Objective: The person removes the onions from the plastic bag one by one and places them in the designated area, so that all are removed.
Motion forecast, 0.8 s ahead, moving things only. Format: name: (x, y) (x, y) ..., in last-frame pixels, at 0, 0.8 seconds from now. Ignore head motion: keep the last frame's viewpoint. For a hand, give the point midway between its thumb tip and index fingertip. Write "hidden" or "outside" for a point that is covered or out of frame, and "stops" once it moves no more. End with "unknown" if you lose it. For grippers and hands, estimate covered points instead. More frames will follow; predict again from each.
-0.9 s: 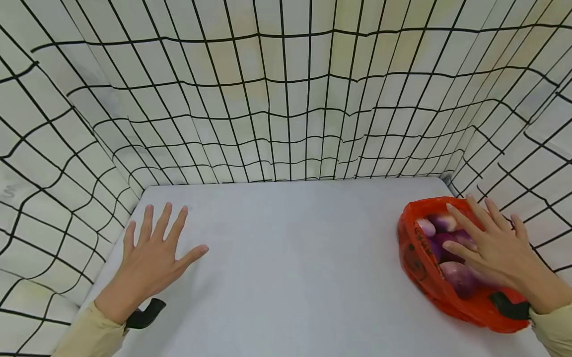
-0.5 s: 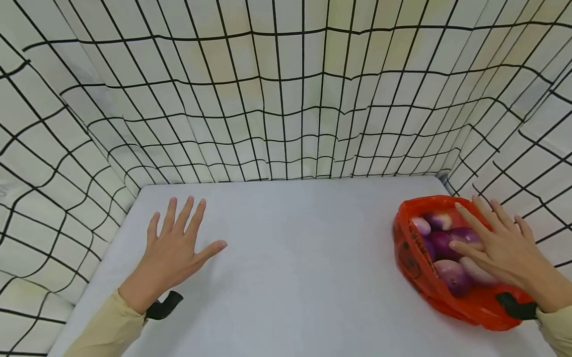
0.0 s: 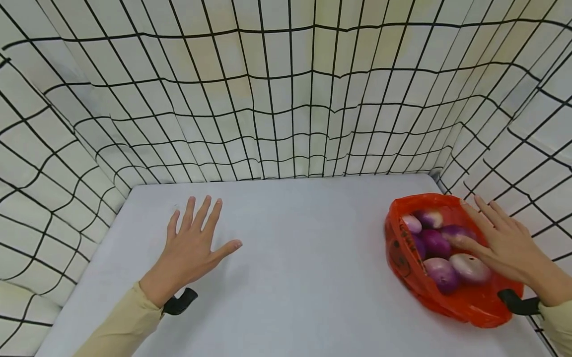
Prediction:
left hand: (220, 222) (268, 235)
right hand: (444, 218) (480, 220)

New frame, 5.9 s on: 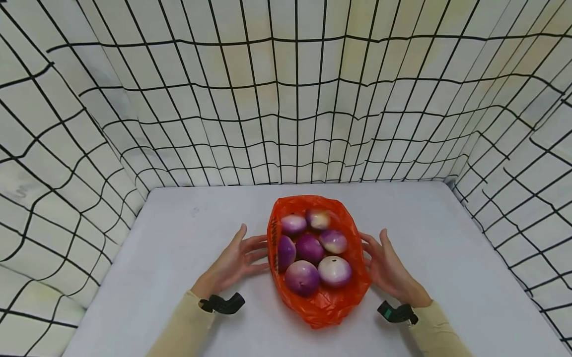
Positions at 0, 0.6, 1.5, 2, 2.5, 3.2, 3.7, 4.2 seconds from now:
left hand: (249, 231) (253, 217) (265, 230) stops
right hand: (353, 230) (352, 227) (334, 233) (318, 258) (318, 266) (321, 270) stops

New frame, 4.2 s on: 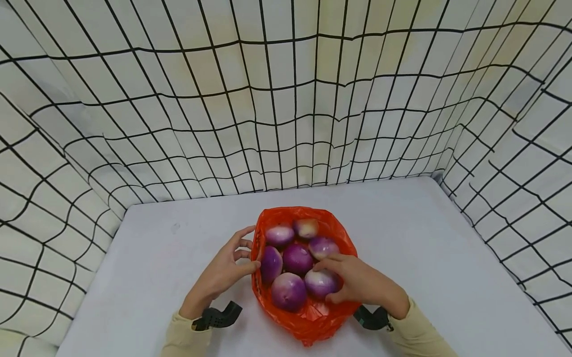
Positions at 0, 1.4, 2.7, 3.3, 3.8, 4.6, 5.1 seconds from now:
white and purple onion: (322, 283) (344, 236) (365, 219) (368, 223) (368, 227) (357, 230) (357, 231)
right hand: (307, 284) (336, 236) (356, 220) (358, 223) (359, 227) (354, 230) (354, 229)

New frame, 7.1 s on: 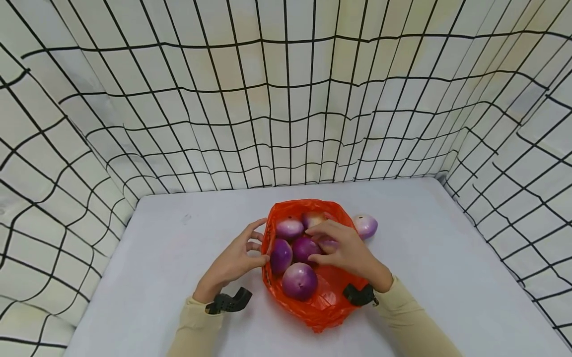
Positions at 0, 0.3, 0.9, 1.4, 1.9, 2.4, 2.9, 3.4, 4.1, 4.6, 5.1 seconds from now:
large purple onion: (299, 282) (299, 282) (299, 282) (299, 282) (299, 284) (299, 284) (302, 285) (302, 285) (304, 279) (307, 272) (313, 262)
right hand: (297, 245) (293, 254) (290, 269) (290, 275) (290, 278) (292, 279) (296, 278) (295, 278) (299, 272) (305, 264) (311, 254)

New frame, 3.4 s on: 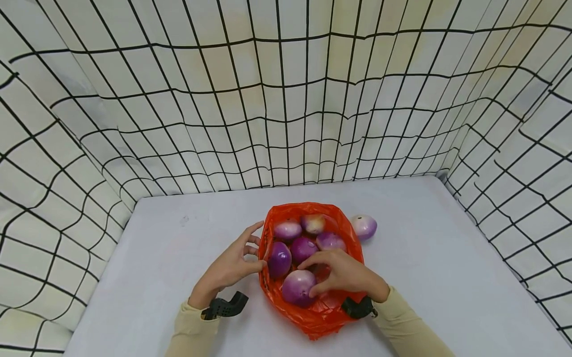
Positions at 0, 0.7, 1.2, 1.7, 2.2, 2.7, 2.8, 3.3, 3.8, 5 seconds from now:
large purple onion: (299, 288) (302, 281) (305, 274) (311, 265) (318, 251) (325, 244) (328, 241) (342, 228) (355, 218) (380, 212)
right hand: (292, 281) (296, 274) (302, 267) (308, 257) (317, 246) (324, 239) (327, 236) (341, 224) (355, 216) (377, 212)

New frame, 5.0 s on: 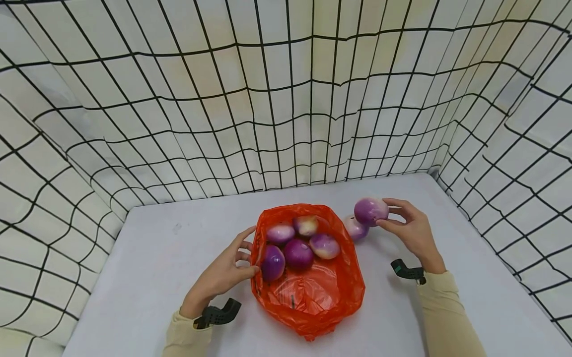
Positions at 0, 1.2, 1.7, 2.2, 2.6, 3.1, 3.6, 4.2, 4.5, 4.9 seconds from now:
large purple onion: (371, 211) (384, 215) (384, 218) (383, 221) (384, 226) stops
right hand: (369, 211) (379, 215) (379, 216) (380, 217) (383, 217) (390, 211) (386, 207) (365, 209) (354, 212) (338, 220)

